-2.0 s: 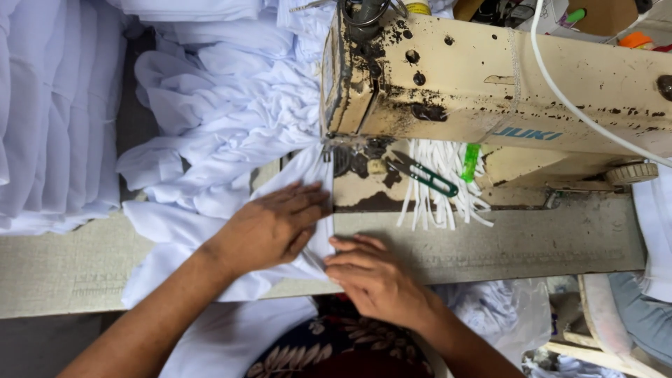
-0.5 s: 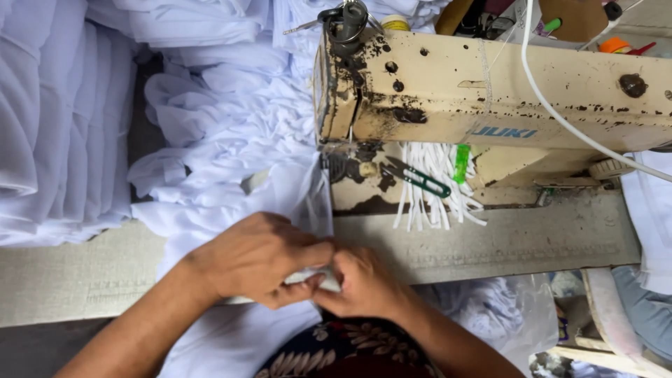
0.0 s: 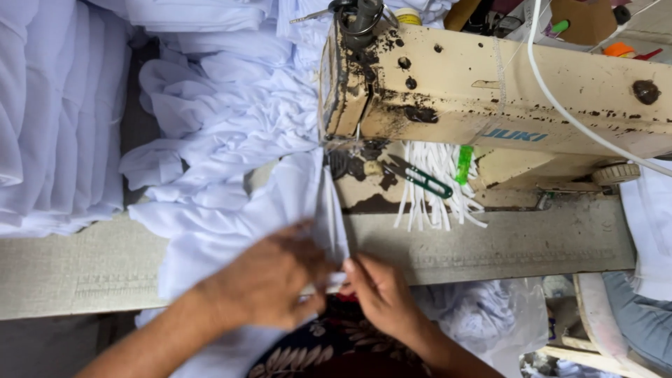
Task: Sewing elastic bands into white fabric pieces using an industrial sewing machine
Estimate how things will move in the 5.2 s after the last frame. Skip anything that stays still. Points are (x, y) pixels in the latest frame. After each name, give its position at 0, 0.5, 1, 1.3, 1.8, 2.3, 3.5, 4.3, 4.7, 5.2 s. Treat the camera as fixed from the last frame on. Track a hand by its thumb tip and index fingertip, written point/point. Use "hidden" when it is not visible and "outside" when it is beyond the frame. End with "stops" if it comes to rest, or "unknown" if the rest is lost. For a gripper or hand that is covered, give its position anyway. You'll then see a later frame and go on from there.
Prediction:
white fabric piece: (247, 220) (242, 224) (222, 210) (242, 219) (260, 219) (243, 229) (251, 210) (222, 207) (233, 210) (225, 179)
left hand: (329, 300)/(333, 285) (340, 303)/(301, 305) (314, 208)/(327, 196) (278, 190)/(293, 185) (328, 220)/(328, 191) (320, 311)/(348, 277) (330, 319)/(322, 297) (289, 191)/(306, 186) (319, 229)/(324, 213) (300, 161)/(303, 147)
right hand: (349, 268)/(339, 277) (339, 290)/(331, 277) (329, 239)/(321, 239) (326, 192)/(317, 187) (298, 297)/(303, 275) (342, 277)/(333, 255) (333, 283)/(328, 286) (328, 202)/(321, 201) (324, 270)/(313, 260) (303, 208)/(292, 187)

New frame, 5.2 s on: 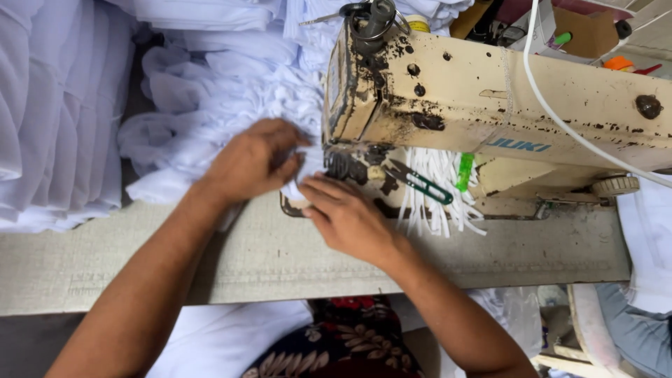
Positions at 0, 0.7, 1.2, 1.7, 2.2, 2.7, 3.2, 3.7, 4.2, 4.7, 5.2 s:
white fabric piece: (226, 178) (223, 200) stops
white fabric piece: hidden (205, 347) (209, 338) outside outside (287, 368) (297, 332) (349, 258) (338, 246) (347, 261) (338, 252)
white elastic band: hidden hidden hidden hidden hidden hidden hidden hidden hidden (408, 204) (317, 287)
left hand: (302, 164)/(306, 149) (292, 312)/(275, 305) (247, 304)/(260, 299) outside outside/(45, 371) outside outside/(346, 307) (328, 206)/(330, 199) (317, 155)/(318, 150) (342, 217)/(349, 202) (236, 308)/(251, 296)
right hand: (304, 211)/(293, 189) (296, 319)/(293, 309) (283, 309)/(280, 297) outside (358, 342)/(354, 336) outside (335, 369)/(320, 323) (362, 191)/(367, 195) (374, 164)/(388, 164) (409, 195)/(408, 191) (394, 282)/(395, 276)

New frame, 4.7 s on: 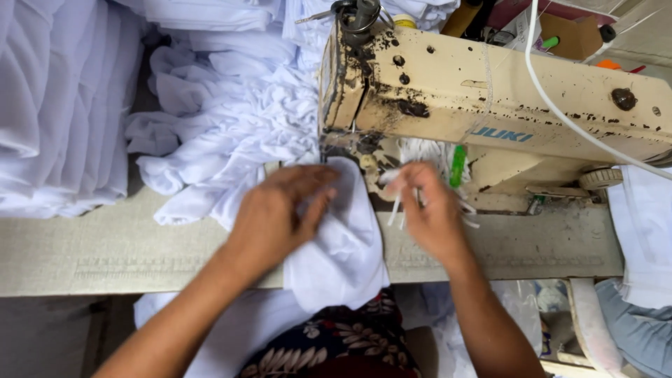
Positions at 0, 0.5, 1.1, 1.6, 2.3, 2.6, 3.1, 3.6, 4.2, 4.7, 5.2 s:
white fabric piece: (338, 242) (328, 229) (328, 229) (328, 229) (328, 229) (328, 229) (329, 227) (327, 221) (332, 223) (337, 229) (281, 225)
white elastic band: (397, 189) (308, 264) (303, 230) (312, 284) (321, 206) (322, 209) (324, 201) (325, 191) hidden hidden (322, 171)
green thread snips: (416, 178) (416, 178) (416, 178) (416, 178) (416, 178) (416, 178) (416, 178) (416, 178) (416, 178) (416, 178) (404, 162)
left hand: (333, 196)/(340, 184) (230, 279)/(245, 271) (179, 220)/(182, 223) (317, 249)/(322, 224) (319, 171)/(321, 167) (321, 176)/(321, 172) (317, 174)/(320, 162) (304, 168)/(315, 167) (355, 186)/(340, 144) (357, 195)/(342, 150) (324, 183)/(325, 167)
right hand: (398, 180)/(397, 176) (382, 260)/(384, 255) (414, 225)/(410, 221) (317, 259)/(319, 242) (333, 175)/(329, 170) (331, 180)/(329, 174) (339, 177)/(331, 173) (345, 170)/(332, 168) (520, 173)/(524, 176) (486, 183)/(488, 180) (410, 163)/(411, 158)

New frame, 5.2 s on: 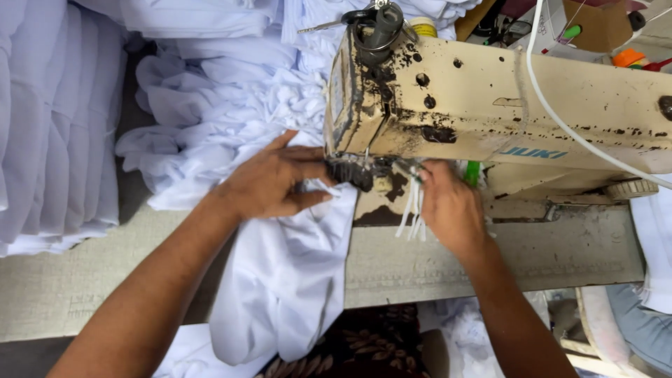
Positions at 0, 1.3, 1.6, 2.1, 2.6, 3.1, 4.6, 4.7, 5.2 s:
white fabric piece: (289, 262) (291, 281) (286, 277) (283, 271) (279, 269) (285, 302) (244, 272) (244, 266) (220, 254)
white elastic band: (329, 190) (331, 195) (331, 195) (331, 195) (331, 195) hidden (314, 230) (313, 230) (315, 251)
green thread snips: (415, 172) (422, 180) (417, 177) (416, 163) (361, 170) (430, 182) stops
left hand: (331, 203)/(332, 185) (305, 164)/(316, 154) (316, 163)/(323, 152) (315, 168)/(324, 156) (315, 166)/(325, 154) (316, 256)/(325, 233) (340, 345)/(344, 306) (340, 309)/(315, 298) (316, 229)/(328, 216)
right hand: (422, 174)/(422, 168) outside (408, 203)/(409, 196) (433, 170)/(431, 155) (357, 182)/(371, 177) (359, 260)/(363, 216) (345, 301)/(334, 282) (340, 307)/(332, 297) (333, 263)/(324, 264)

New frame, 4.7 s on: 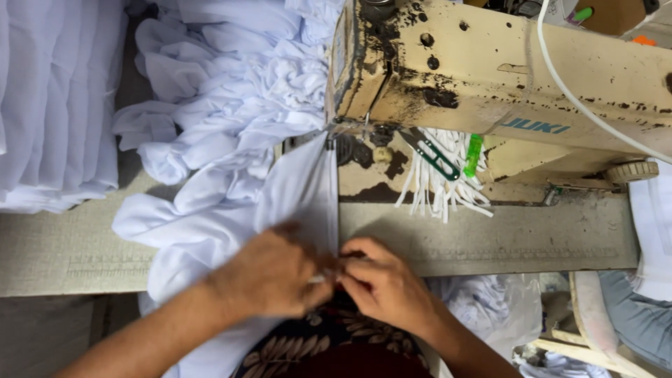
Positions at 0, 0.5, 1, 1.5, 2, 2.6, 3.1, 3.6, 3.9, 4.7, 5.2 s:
white fabric piece: (247, 220) (220, 208) (218, 208) (242, 208) (245, 220) (217, 204) (224, 214) (250, 208) (246, 218) (216, 200) (238, 205)
white elastic band: (315, 200) (316, 219) (316, 210) (316, 201) (316, 193) (317, 216) (303, 173) (319, 193) (314, 196) (314, 185) (316, 203)
left hand: (339, 276)/(314, 266) (318, 197)/(330, 185) (279, 184)/(287, 165) (337, 195)/(317, 186) (320, 304)/(346, 263) (318, 200)/(333, 187) (284, 190)/(290, 181) (345, 291)/(335, 278) (333, 303)/(342, 279) (303, 177)/(316, 162) (335, 254)/(309, 251)
right hand: (339, 275)/(332, 265) (333, 233)/(324, 233) (325, 187)/(315, 171) (325, 267)/(327, 263) (348, 257)/(340, 234) (335, 225)/(325, 225) (317, 208)/(314, 184) (349, 246)/(349, 257) (344, 266)/(333, 244) (331, 195)/(322, 195) (330, 268)/(324, 262)

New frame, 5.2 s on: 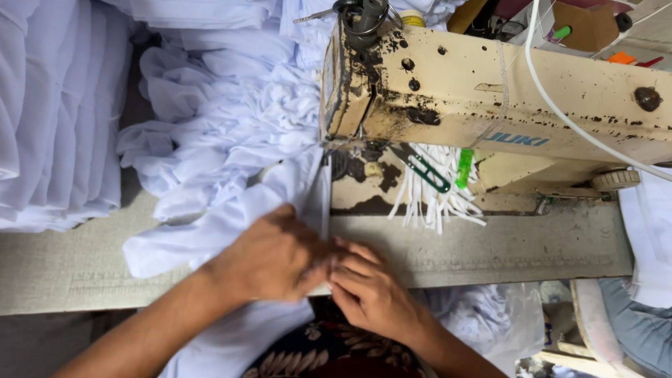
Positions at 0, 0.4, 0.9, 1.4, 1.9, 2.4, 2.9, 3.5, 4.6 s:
white fabric piece: (236, 220) (223, 221) (235, 212) (219, 206) (215, 217) stops
white fabric piece: hidden hidden hidden hidden hidden (203, 349) (244, 329) (233, 375) outside
white elastic band: (312, 217) (314, 232) hidden hidden hidden hidden hidden hidden hidden
left hand: (330, 267)/(305, 264) (321, 211)/(334, 190) (317, 246)/(315, 242) (314, 194)/(316, 189) (277, 243)/(286, 236) (292, 308)/(281, 296) (205, 312)/(215, 302) outside outside/(91, 333)
right hand: (326, 281)/(319, 275) (326, 253)/(322, 250) (322, 257)/(321, 254) (327, 226)/(314, 222) (314, 351)/(301, 332) (294, 319)/(294, 302) (308, 286)/(307, 279) outside/(255, 354) (342, 363)/(332, 350)

